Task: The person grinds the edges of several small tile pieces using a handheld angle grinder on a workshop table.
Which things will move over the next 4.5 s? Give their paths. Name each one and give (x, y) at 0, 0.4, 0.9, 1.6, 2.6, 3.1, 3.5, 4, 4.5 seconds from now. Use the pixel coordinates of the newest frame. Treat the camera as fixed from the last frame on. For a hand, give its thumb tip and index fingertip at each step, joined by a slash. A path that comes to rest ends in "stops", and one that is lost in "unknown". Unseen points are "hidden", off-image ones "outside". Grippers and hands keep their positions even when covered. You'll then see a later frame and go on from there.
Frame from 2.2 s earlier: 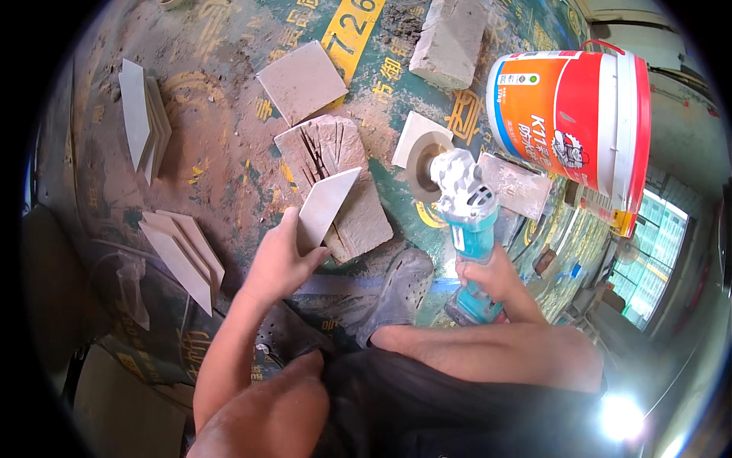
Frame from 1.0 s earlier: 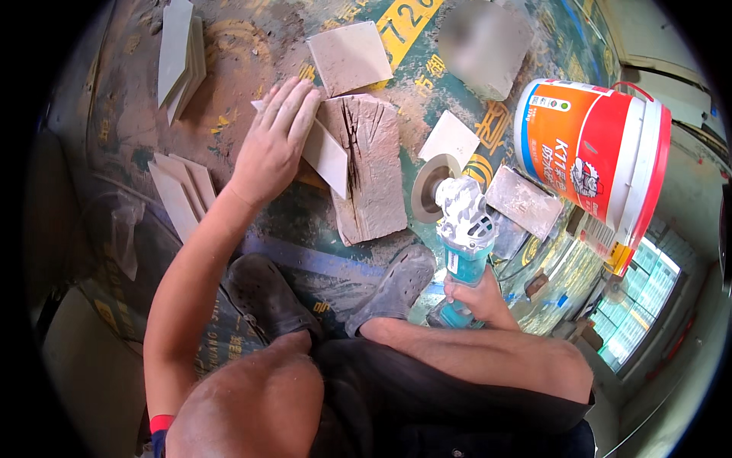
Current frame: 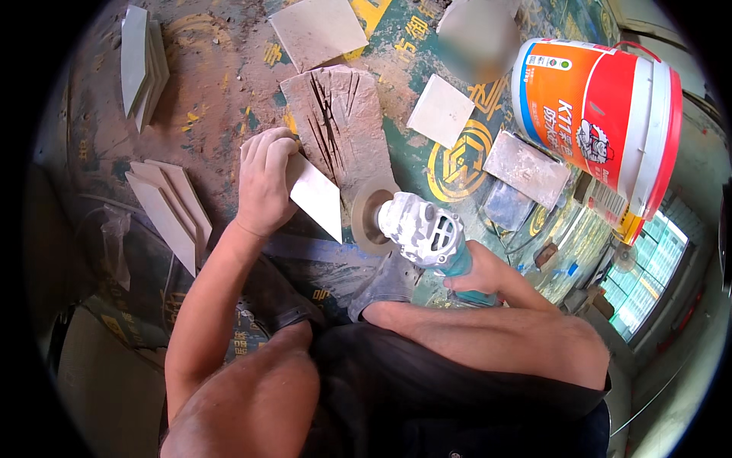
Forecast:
teal and white angle grinder: (432, 239) (415, 239) (415, 238) (429, 203) (447, 203) (468, 204) (462, 210) (456, 211) (445, 215)
small white angled tile piece: (310, 191) (309, 193) (309, 193) (308, 193) (309, 189) (216, 113) (92, 166) (118, 214) (118, 214)
left hand: (297, 166)/(294, 147) (301, 163)/(293, 150) (300, 166)/(294, 152) (302, 169)/(291, 152) (295, 171)/(295, 141) (201, 139)/(179, 113) (117, 167)/(107, 191) (171, 208)/(150, 219) (180, 227)/(149, 210)
right hand: (448, 283)/(442, 271) (441, 283)/(437, 273) (442, 281)/(440, 271) (443, 264)/(441, 258) (445, 263)/(446, 262) (457, 261)/(454, 255) (451, 266)/(449, 257) (444, 269)/(444, 259) (435, 274)/(434, 264)

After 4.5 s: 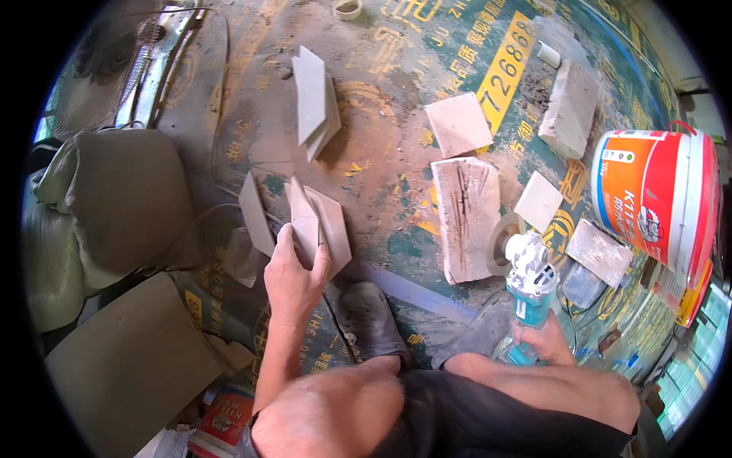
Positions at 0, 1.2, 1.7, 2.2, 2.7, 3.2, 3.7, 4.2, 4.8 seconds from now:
teal and white angle grinder: (532, 284) (517, 296) (524, 290) (515, 292) (509, 297) (520, 296) (509, 297) (506, 296) (559, 266)
white trapezoid tile piece: (303, 229) (448, 253) (449, 253) (448, 251) (446, 252) (449, 252) (446, 251) (441, 249) (424, 210)
left hand: (324, 248)/(296, 226) (427, 260)/(429, 245) (426, 262)/(427, 246) (425, 262)/(427, 244) (423, 260)/(426, 245) (423, 261)/(426, 245) (422, 261)/(426, 243) (420, 260)/(423, 245) (427, 230)/(432, 233)
right hand: (517, 332)/(517, 325) (523, 337)/(525, 319) (523, 336)/(523, 317) (518, 337)/(516, 320) (519, 338)/(518, 322) (525, 335)/(525, 318) (520, 335)/(521, 321) (515, 338)/(515, 326) (538, 317)/(538, 313)

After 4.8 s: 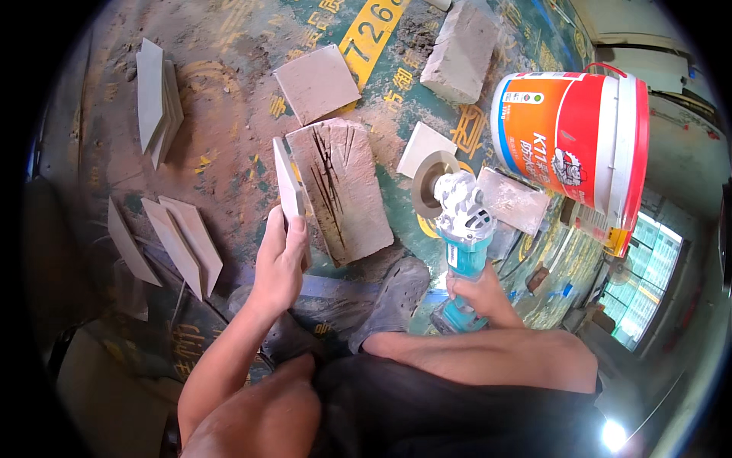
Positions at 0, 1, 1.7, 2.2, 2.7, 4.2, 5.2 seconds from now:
teal and white angle grinder: (464, 224) (424, 276) (408, 261) (402, 262) (394, 278) (407, 241) (387, 272)
white trapezoid tile piece: (288, 192) (328, 215) (326, 214) (325, 214) stops
left hand: (294, 215)/(304, 215) (310, 207)/(322, 232) (305, 203)/(331, 224) (304, 201)/(330, 224) stops
right hand: (450, 283)/(449, 278) (443, 311)/(437, 285) (433, 298)/(431, 275) (429, 302)/(428, 277) (431, 305)/(429, 281) (434, 292)/(434, 270) (426, 305)/(424, 279)

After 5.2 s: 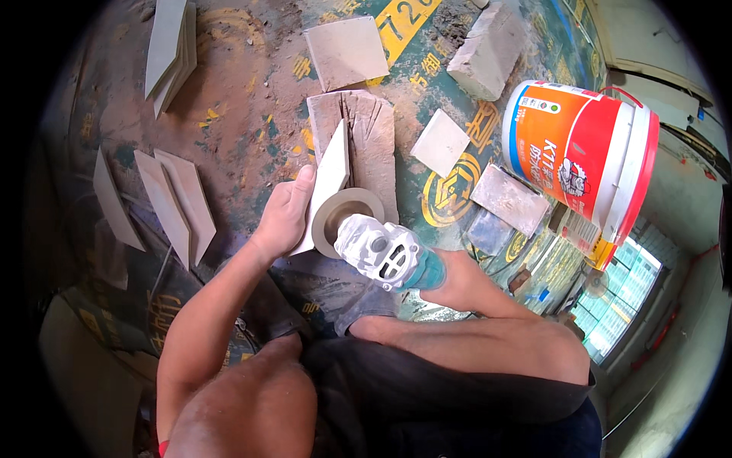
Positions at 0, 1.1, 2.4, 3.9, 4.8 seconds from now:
teal and white angle grinder: (385, 254) (449, 229) (448, 245) (431, 236) (435, 236)
white trapezoid tile piece: (327, 183) (310, 164) (334, 189) stops
left hand: (307, 168)/(330, 199) (276, 165)/(289, 128) (311, 153)/(320, 125) (314, 153)/(313, 136) (315, 154)/(313, 139)
right hand: (422, 291)/(421, 265) (437, 279)/(436, 271) (449, 290)/(447, 263) (462, 288)/(455, 272) (462, 289)/(451, 269)

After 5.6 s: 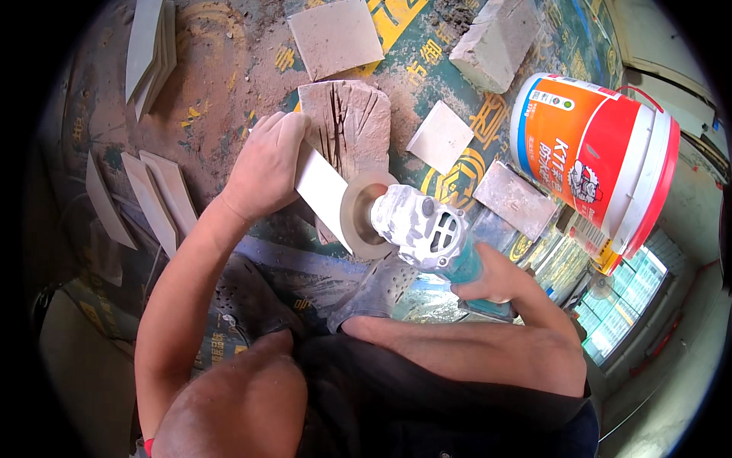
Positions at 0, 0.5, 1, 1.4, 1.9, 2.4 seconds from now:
teal and white angle grinder: (431, 234) (428, 228) (495, 203) (452, 235) (394, 276) (376, 282)
white trapezoid tile piece: (319, 187) (316, 188) (325, 176) (332, 185) (334, 180) (337, 178)
left hand: (303, 151)/(301, 132) (300, 150)/(301, 130) (304, 209)/(285, 169) (313, 198)/(295, 212) (304, 173)/(317, 203) (308, 173)/(318, 201)
right hand: (457, 291)/(451, 277) (454, 290)/(448, 274) (473, 267)/(471, 249) (438, 293)/(436, 271) (419, 309)/(416, 286) (413, 307)/(417, 288)

